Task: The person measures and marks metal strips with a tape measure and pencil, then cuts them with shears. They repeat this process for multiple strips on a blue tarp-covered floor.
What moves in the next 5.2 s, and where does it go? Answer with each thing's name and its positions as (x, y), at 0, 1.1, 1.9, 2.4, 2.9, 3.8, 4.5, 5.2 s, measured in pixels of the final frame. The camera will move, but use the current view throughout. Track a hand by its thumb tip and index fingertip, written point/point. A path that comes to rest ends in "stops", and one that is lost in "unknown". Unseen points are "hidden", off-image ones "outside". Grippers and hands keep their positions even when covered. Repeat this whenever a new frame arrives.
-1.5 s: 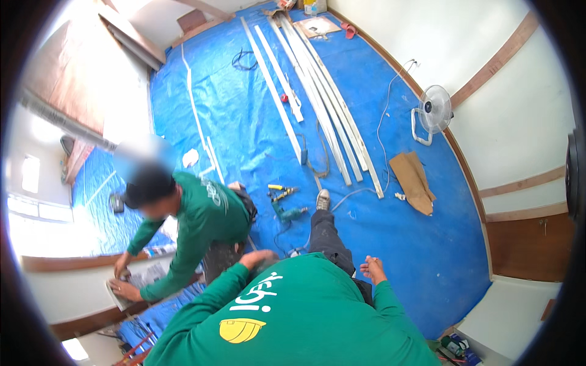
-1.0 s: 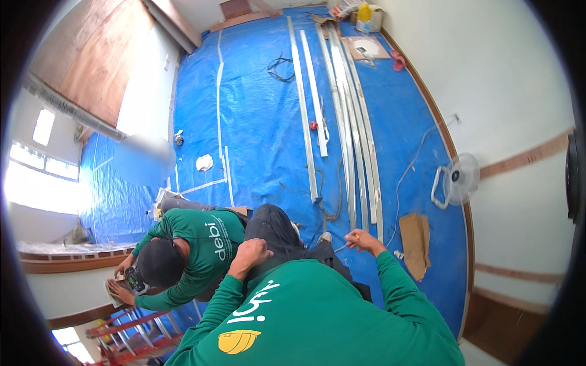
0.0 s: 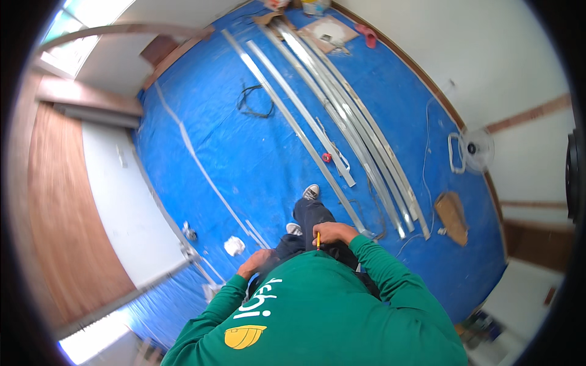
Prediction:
yellow pencil: (318, 240) (315, 182) (343, 149) (326, 137) (345, 203) (346, 205) (315, 141) (306, 128)
red tape measure: (326, 157) (326, 157) (328, 159) (319, 140) (334, 197) (332, 195) (317, 155) (308, 143)
left hand: (278, 259)/(274, 257) (294, 137)/(299, 135) (331, 160)/(332, 155) (325, 140)/(323, 144) (276, 95)/(277, 94) (264, 84)/(265, 84) (276, 91)/(277, 89) (274, 91)/(274, 88)
right hand: (315, 245)/(317, 238) (315, 185)/(315, 187) (334, 151)/(342, 158) (319, 140)/(322, 149) (338, 203)/(339, 208) (340, 205)/(340, 210) (311, 146)/(312, 151) (302, 134)/(303, 139)

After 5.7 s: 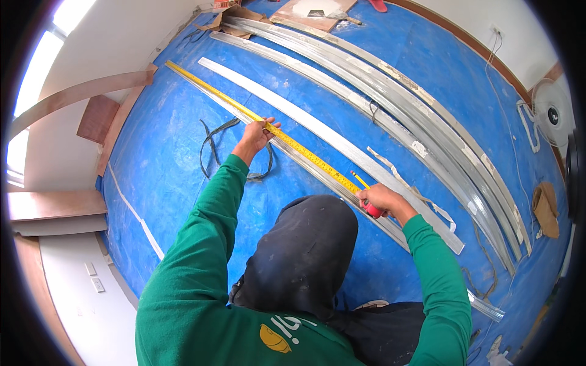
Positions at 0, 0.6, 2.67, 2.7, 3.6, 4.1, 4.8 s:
yellow pencil: (361, 180) (364, 177) (449, 271) (448, 270) (440, 259) (432, 260) (433, 264)
red tape measure: (373, 210) (374, 204) (445, 281) (444, 279) (436, 270) (429, 271) (426, 268)
long metal channel with bent end: (293, 154) (292, 155) (440, 279) stops
left hand: (264, 119)/(267, 119) (295, 155)/(274, 145) (284, 152)/(283, 149) (283, 149)/(281, 145) (376, 232)/(393, 223) (317, 195)/(343, 181) (419, 264)/(425, 256)
right hand: (357, 196)/(364, 206) (361, 191)/(369, 200) (444, 276)/(452, 276) (444, 275)/(451, 275) (436, 267)/(440, 269) (429, 268)/(434, 269) (426, 268)/(435, 270)

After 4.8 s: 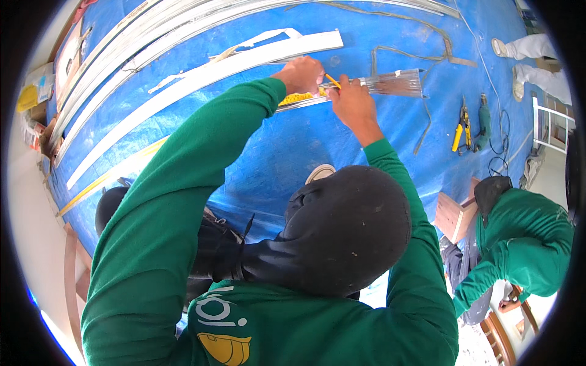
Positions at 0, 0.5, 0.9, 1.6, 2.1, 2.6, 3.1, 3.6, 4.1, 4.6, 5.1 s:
yellow pencil: (333, 81) (374, 112) (327, 110) (324, 114) (328, 113) (328, 107) (324, 106) (316, 105) stops
red tape measure: (331, 92) (338, 101) stops
right hand: (329, 93)/(345, 84) (362, 92)/(349, 99) (305, 104)/(300, 104) (301, 108)/(304, 103) (307, 106)/(309, 101) (306, 107)/(307, 104) (299, 107)/(300, 103) (293, 106)/(296, 103) stops

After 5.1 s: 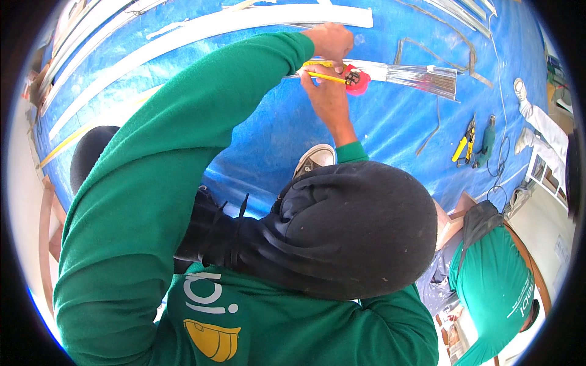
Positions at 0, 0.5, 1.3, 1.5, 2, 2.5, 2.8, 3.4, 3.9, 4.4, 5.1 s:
yellow pencil: (327, 77) (327, 75) (340, 95) (297, 103) (255, 136) (233, 133) (230, 124) (264, 126) (370, 153) (462, 73) (451, 132)
red tape measure: (356, 81) (355, 80) (337, 76) (294, 79) (249, 120) (232, 121) (230, 115) (258, 114) (367, 139) (377, 157) (377, 157)
long metal channel with bent end: (377, 71) (377, 71) (377, 71) (377, 71) (377, 71) (377, 71) (377, 71) (377, 71) (377, 71) (254, 71) (236, 74)
metal try square: (479, 78) (479, 78) (479, 78) (479, 78) (479, 78) (479, 78) (479, 78) (479, 78) (479, 78) (468, 61) (441, 134)
long gray-tan strap: (468, 45) (468, 45) (468, 45) (468, 45) (468, 45) (468, 45) (468, 45) (468, 45) (468, 45) (455, 48) (455, 95)
left hand: (336, 71)/(338, 55) (336, 72)/(337, 56) (322, 74)/(323, 66) (239, 89)/(236, 89) (112, 153)/(110, 148) (139, 110)/(138, 104) (133, 117)/(133, 113) (178, 118)/(179, 121) (314, 110)/(332, 89) (302, 87)/(311, 59) (314, 83)/(320, 59)
right hand: (303, 75)/(306, 71) (302, 75)/(305, 72) (327, 85)/(344, 63) (286, 97)/(299, 77) (243, 136)/(253, 116) (225, 136)/(235, 116) (222, 127)/(232, 105) (249, 126)/(262, 107) (361, 143)/(377, 127) (459, 69)/(462, 73) (444, 124)/(447, 127)

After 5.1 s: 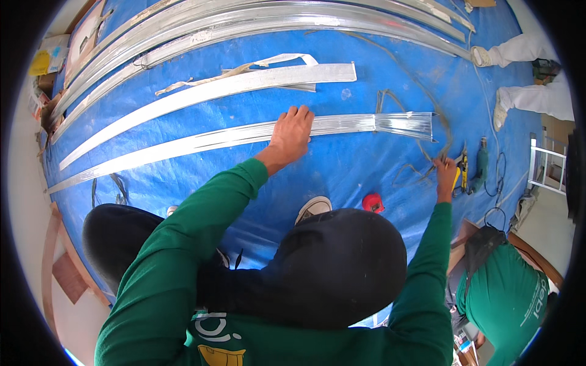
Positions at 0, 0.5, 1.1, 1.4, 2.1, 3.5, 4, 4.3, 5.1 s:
yellow pencil: (443, 165) (431, 241) (341, 193) (299, 172) (304, 138) (342, 145) (325, 140) (313, 143) (309, 168)
long metal channel with bent end: (238, 136) (211, 144) stops
metal try square: (434, 168) (437, 207) (279, 136) (262, 110) (284, 121) stops
long gray-tan strap: (443, 128) (441, 145) stops
left hand: (308, 140)/(312, 117) (336, 221)/(344, 211) (306, 144)/(309, 147) (282, 110)/(283, 127) (271, 153)/(284, 118) (270, 152)/(284, 129) stops
right hand: (436, 159)/(439, 161) (439, 221)/(445, 223) (323, 180)/(327, 179) (289, 169)/(288, 166) (291, 137)/(282, 153) (330, 130)/(322, 131) (319, 132)/(314, 121) (306, 138)/(304, 126) (302, 164)/(302, 157)

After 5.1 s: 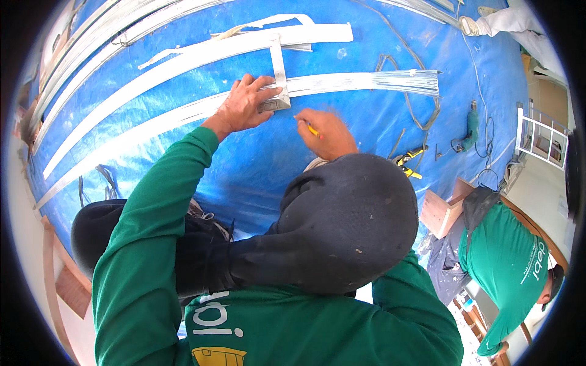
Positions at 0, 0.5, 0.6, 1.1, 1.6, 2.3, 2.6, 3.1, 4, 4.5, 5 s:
yellow pencil: (309, 128) (315, 127) (317, 137) (317, 145) (317, 145) (317, 145) (317, 145) (317, 145) (317, 145) hidden hidden
long metal channel with bent end: (200, 110) (200, 110) (200, 110) (200, 110) (281, 83) (222, 100) (222, 100) (222, 100) (213, 101) (149, 5) outside
metal try square: (279, 78) (279, 77) (280, 78) (335, 139) stops
yellow-handled shears: (407, 163) (407, 163) (407, 163) (407, 163) (408, 163) (421, 159) (409, 149) (366, 126) (349, 142) (346, 51) (306, 26)
long gray-tan strap: (435, 106) (435, 106) (435, 106) (435, 106) (435, 106) (441, 108) (433, 93) (420, 119) (459, 120) stops
left hand: (267, 112)/(280, 89) (267, 111)/(280, 90) (268, 111)/(281, 93) (273, 135)/(290, 122) (245, 97)/(254, 77) (314, 135)/(315, 107) (405, 143)/(406, 129) (366, 106)/(359, 102) (266, 102)/(266, 74) outside outside
right hand: (302, 124)/(301, 117) (302, 122)/(300, 115) (308, 136)/(307, 131) (315, 165)/(311, 166) (397, 176)/(403, 163) (411, 162)/(417, 151) (400, 155)/(409, 141) (432, 185)/(438, 179) (338, 190)/(339, 170) (335, 91)/(340, 57) (290, 76)/(303, 32)

